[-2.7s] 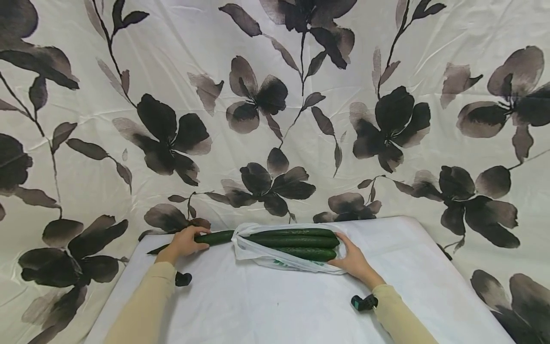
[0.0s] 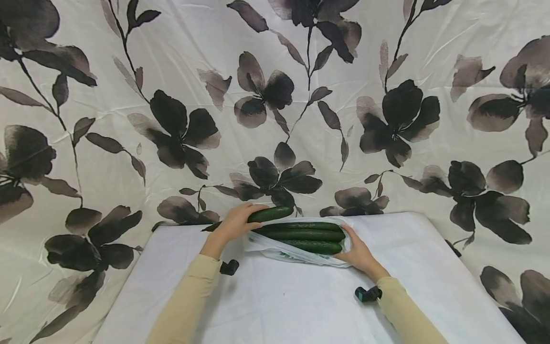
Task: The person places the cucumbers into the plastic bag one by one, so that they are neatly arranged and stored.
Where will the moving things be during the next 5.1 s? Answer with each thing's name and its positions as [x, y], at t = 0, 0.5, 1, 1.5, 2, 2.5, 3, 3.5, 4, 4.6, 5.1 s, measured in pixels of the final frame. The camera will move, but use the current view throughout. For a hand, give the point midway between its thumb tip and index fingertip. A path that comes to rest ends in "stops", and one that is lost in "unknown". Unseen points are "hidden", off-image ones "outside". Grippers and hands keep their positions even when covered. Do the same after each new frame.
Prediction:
long dark green cucumber: [249, 218] [271, 216] [282, 219] [290, 222] stops
left hand: [258, 215] [278, 215] [290, 219] [298, 222] [300, 225] [298, 224] [293, 224] [285, 222] [264, 222] [218, 232] [172, 235]
right hand: [327, 238] [327, 236] [327, 234] [327, 233] [327, 233] [327, 234] [327, 234] [327, 234] [327, 235] [337, 227] [351, 216]

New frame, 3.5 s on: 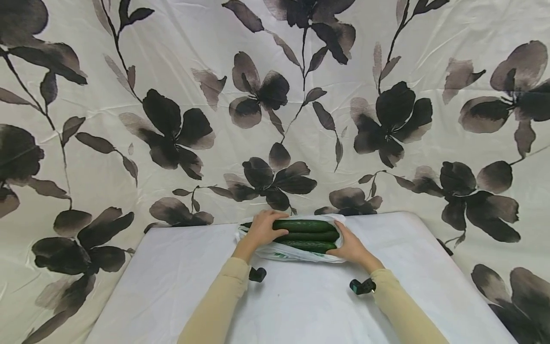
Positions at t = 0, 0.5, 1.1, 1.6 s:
left hand: [280, 222] [259, 223] [212, 233] [165, 237]
right hand: [322, 235] [322, 236] [332, 228] [346, 216]

